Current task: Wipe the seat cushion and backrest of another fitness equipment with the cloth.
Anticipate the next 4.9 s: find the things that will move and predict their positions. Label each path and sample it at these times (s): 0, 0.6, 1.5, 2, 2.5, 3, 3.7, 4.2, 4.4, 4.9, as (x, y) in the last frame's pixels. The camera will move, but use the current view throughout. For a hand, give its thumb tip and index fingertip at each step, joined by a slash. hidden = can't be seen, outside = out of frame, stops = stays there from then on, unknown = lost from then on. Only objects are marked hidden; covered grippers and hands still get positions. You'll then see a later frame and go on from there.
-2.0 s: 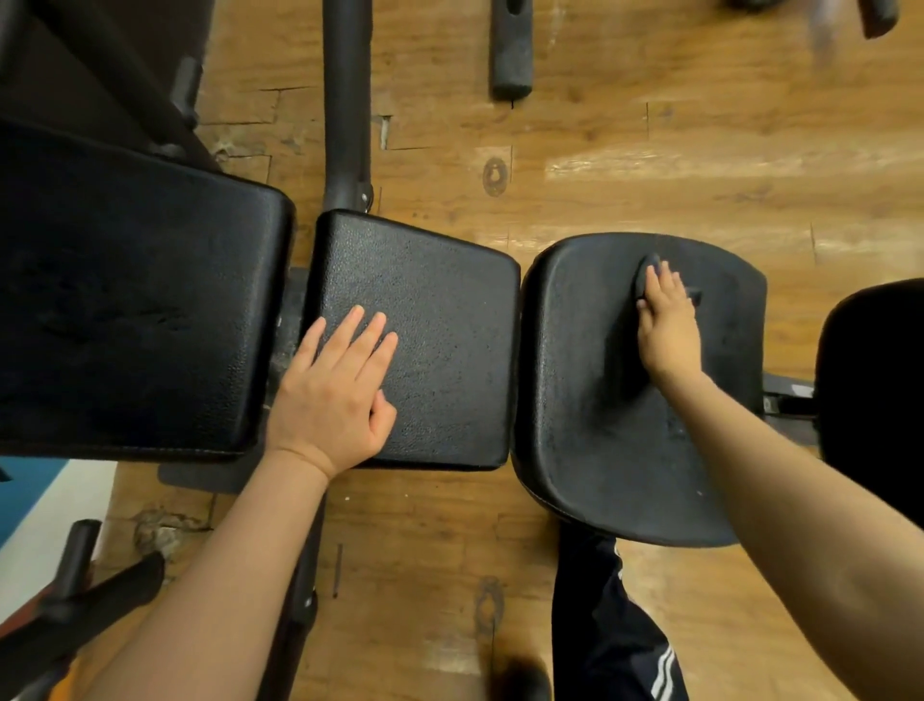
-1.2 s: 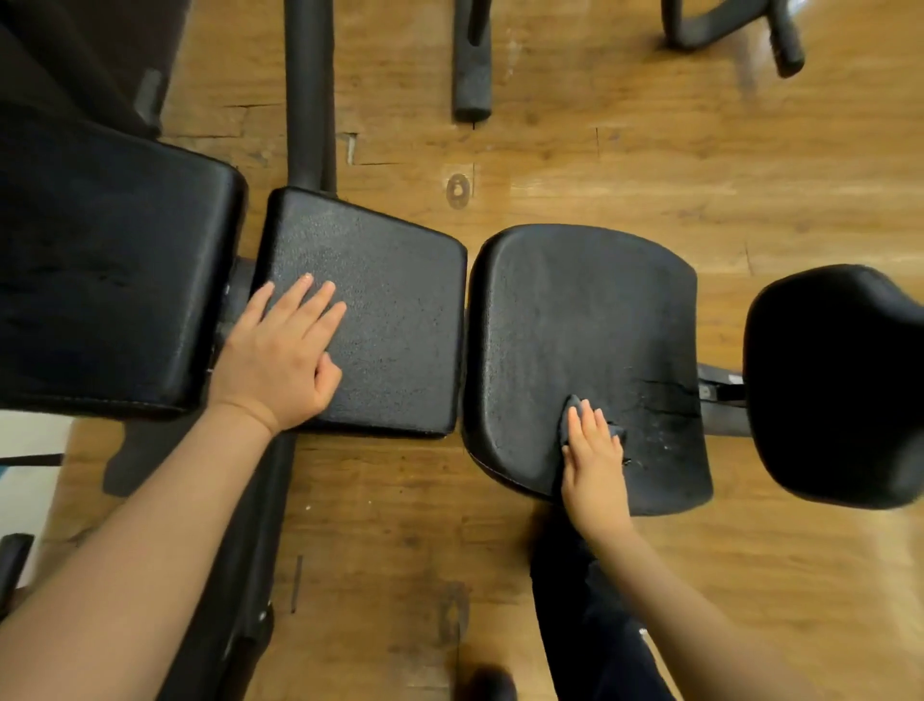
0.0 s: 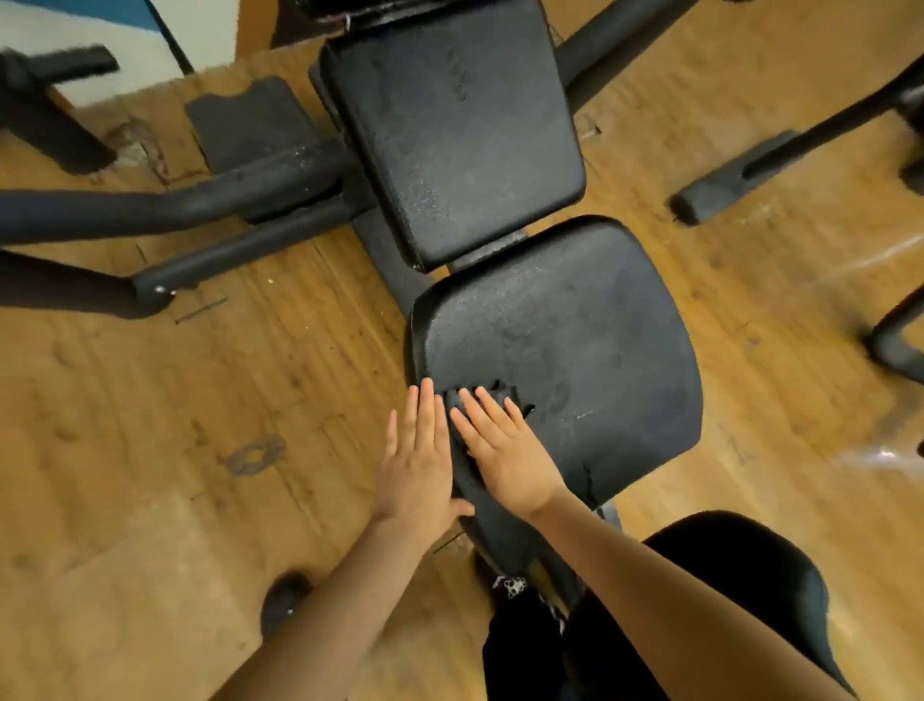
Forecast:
dark gray cloth: (484, 409) (654, 358) (495, 445) (489, 432) (522, 444) (679, 384) (562, 333) (560, 307) (493, 392) (609, 338)
left hand: (479, 489)/(426, 388) (502, 478)/(437, 417) (483, 534)/(441, 495) (479, 532)/(439, 497) (502, 526)/(453, 488) (535, 516)/(457, 486) (524, 507)/(451, 478) (524, 507)/(453, 478) (525, 508)/(453, 477) (530, 514)/(457, 478)
right hand: (473, 451)/(457, 412) (645, 380)/(626, 343) (519, 476)/(467, 455) (511, 466)/(459, 447) (542, 472)/(500, 470) (683, 409)/(651, 385) (560, 354)/(537, 323) (554, 329)/(536, 294) (502, 406)/(464, 391) (604, 362)/(586, 326)

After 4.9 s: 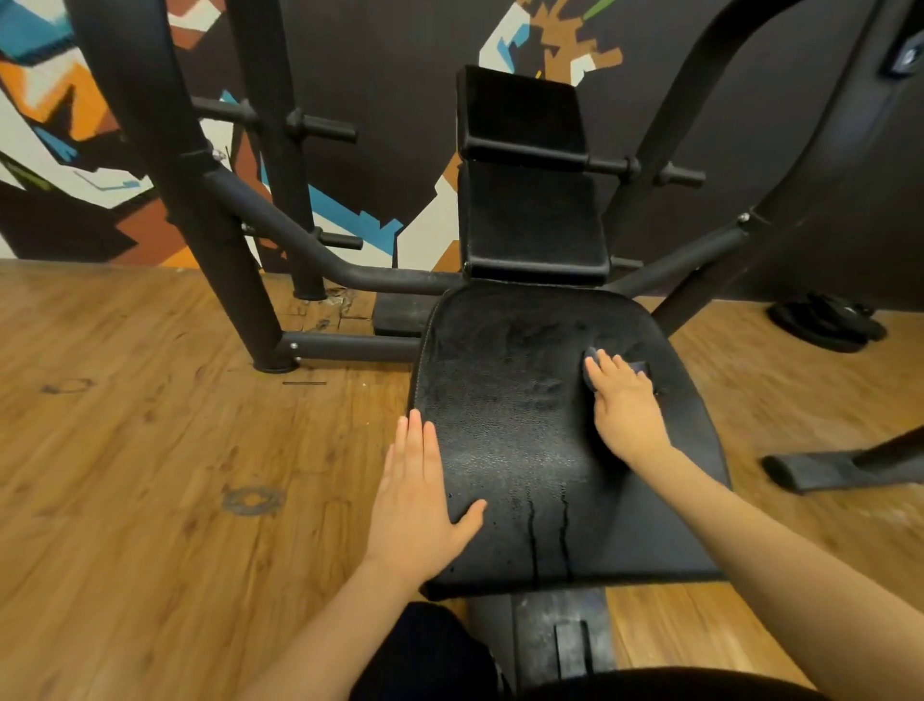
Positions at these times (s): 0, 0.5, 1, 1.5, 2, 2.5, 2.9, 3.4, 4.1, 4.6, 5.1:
dark gray cloth: (612, 370) (566, 432) (515, 472) (543, 482) (556, 478) (686, 497) (484, 468) (464, 483) (608, 525) (552, 519) (611, 528)
left hand: (483, 494)/(425, 424) (443, 559)/(426, 420) (445, 560)/(417, 424) (446, 560)/(418, 424) (447, 558)/(418, 423) (444, 559)/(418, 423) (438, 613)/(413, 453) (444, 600)/(410, 454) (449, 606)/(411, 454) stops
right hand: (606, 395)/(592, 357) (581, 469)/(540, 439) (542, 512)/(489, 492) (574, 523)/(518, 501) (581, 520)/(530, 492) (701, 539)/(645, 495) (512, 520)/(462, 484) (479, 549)/(432, 510) (625, 558)/(575, 545) (587, 563)/(532, 541) (634, 565)/(576, 537)

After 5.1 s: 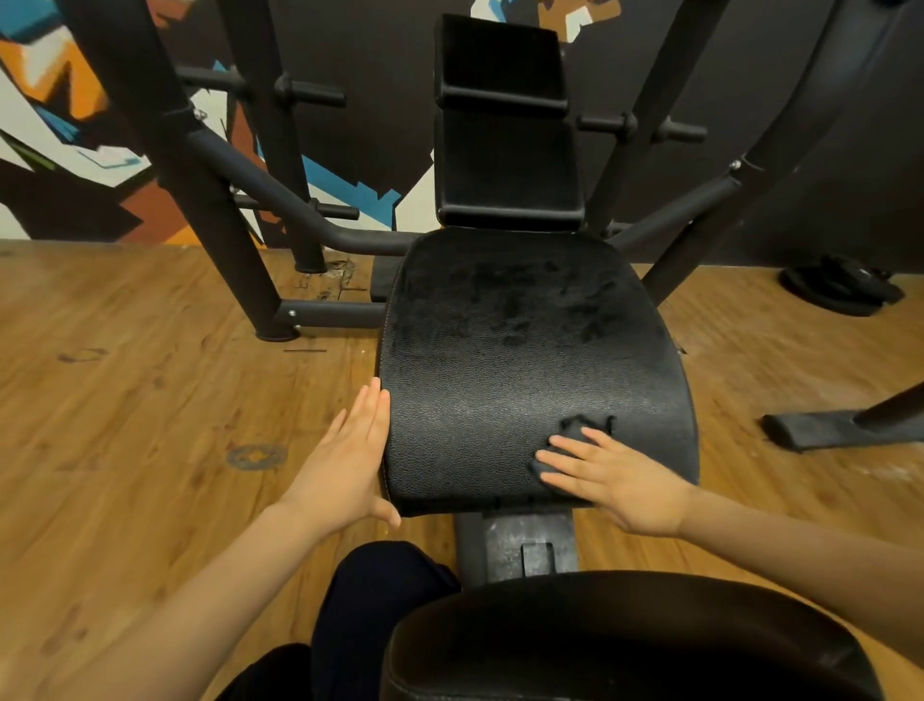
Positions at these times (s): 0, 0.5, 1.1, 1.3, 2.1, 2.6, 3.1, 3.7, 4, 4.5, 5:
dark gray cloth: (575, 454) (524, 452) (634, 402) (603, 305) (672, 384) (649, 434) (571, 246) (581, 345) (592, 431) (573, 423) (533, 239)
left hand: (411, 521)/(379, 379) (432, 498)/(385, 378) (490, 347)/(458, 294) stops
right hand: (594, 486)/(541, 463) (551, 486)/(503, 473) (635, 423)/(602, 411) (609, 322)/(584, 302) (671, 410)/(648, 375) (656, 468)/(619, 433) (573, 257)/(556, 229) (585, 375)/(559, 349) (592, 469)/(558, 437) (581, 449)/(547, 447) (530, 251)/(513, 228)

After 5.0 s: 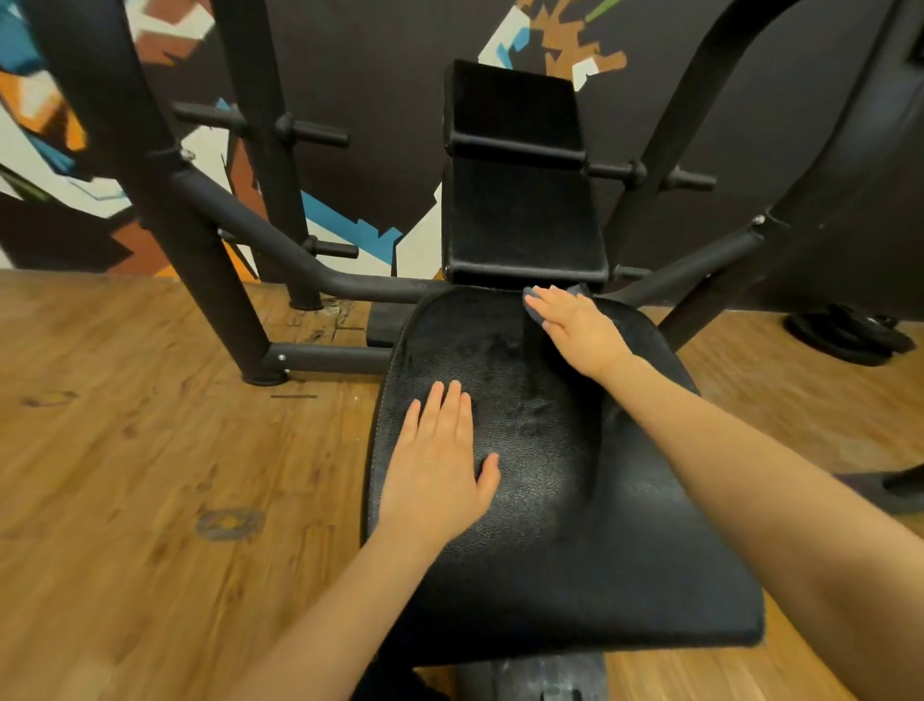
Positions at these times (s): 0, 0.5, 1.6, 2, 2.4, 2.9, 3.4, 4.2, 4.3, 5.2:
dark gray cloth: (552, 304) (544, 464) (520, 368) (518, 304) (502, 430) (498, 564) (465, 378) (432, 408) (433, 378) (429, 356)
left hand: (499, 441)/(466, 376) (490, 439)/(466, 380) (477, 433)/(459, 376) (478, 433)/(455, 375) (457, 428)/(429, 370) (412, 488)/(406, 444) (406, 486)/(404, 440) (394, 485)/(379, 429) (394, 486)/(380, 430) (389, 510)/(367, 458)
right hand: (548, 317)/(529, 290) (557, 513)/(515, 474) (531, 393)/(498, 370) (516, 326)/(494, 295) (513, 472)/(477, 449) (538, 634)/(474, 607) (483, 409)/(446, 392) (447, 443)/(411, 424) (447, 407)/(416, 391) (436, 378)/(398, 354)

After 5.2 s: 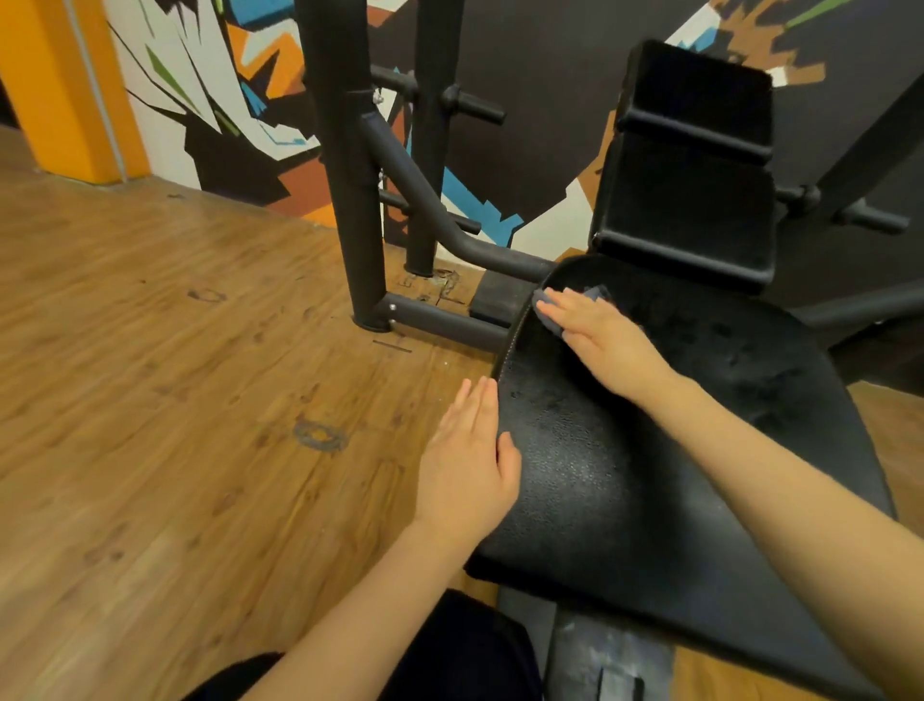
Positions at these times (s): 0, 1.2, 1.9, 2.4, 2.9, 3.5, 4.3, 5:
dark gray cloth: (567, 308) (527, 395) (545, 523) (580, 526) (604, 536) (633, 466) (796, 323) (832, 360)
left hand: (505, 432)/(488, 385) (542, 569)/(464, 451) (540, 599)/(461, 452) (543, 598)/(464, 450) (545, 597)/(465, 447) (540, 557)/(483, 446) (706, 388)/(688, 326) (705, 388)/(687, 329)
right hand: (569, 331)/(537, 300) (531, 432)/(486, 401) (560, 581)/(503, 552) (596, 584)/(538, 550) (623, 595)/(562, 559) (650, 509)/(600, 474) (796, 333)/(787, 302) (824, 364)/(824, 340)

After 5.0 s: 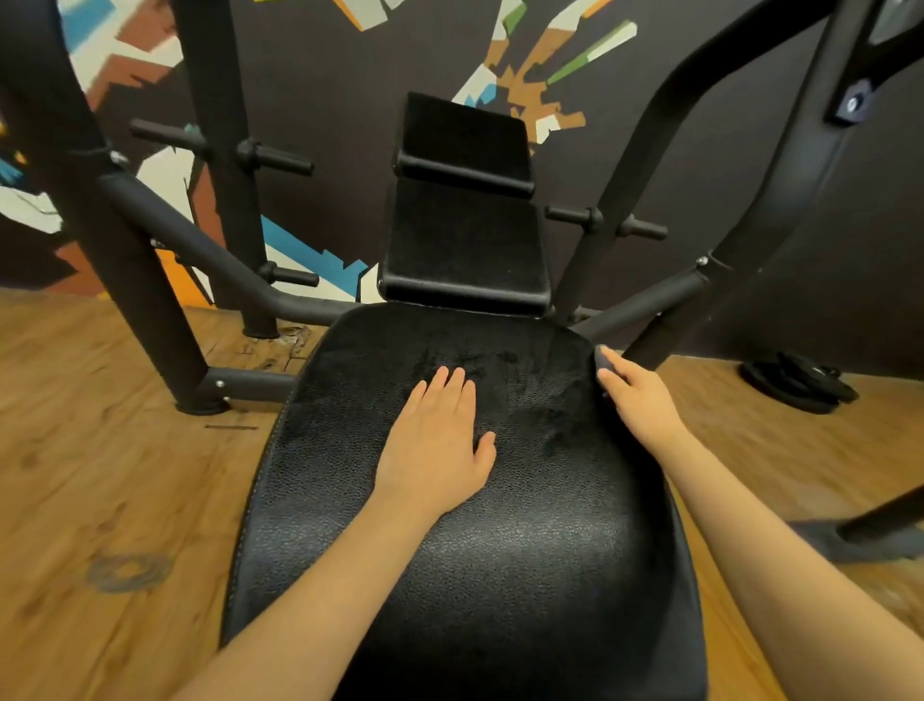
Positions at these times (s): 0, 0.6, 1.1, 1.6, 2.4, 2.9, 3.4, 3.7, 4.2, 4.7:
dark gray cloth: (605, 363) (622, 396) (643, 431) (675, 502) (705, 683) (700, 694) (696, 664) (680, 643) (662, 650) (653, 648)
left hand: (495, 422)/(471, 364) (495, 422)/(471, 365) (493, 423)/(471, 367) (490, 428)/(468, 373) (484, 432)/(462, 383) (482, 434)/(460, 384) stops
right hand: (599, 369)/(597, 345) (595, 398)/(612, 375) (634, 428)/(626, 407) (664, 499)/(658, 487) (693, 685)/(690, 637) (695, 700)/(712, 636) outside/(653, 640) (628, 700)/(609, 624) outside/(606, 641) (643, 694)/(601, 640)

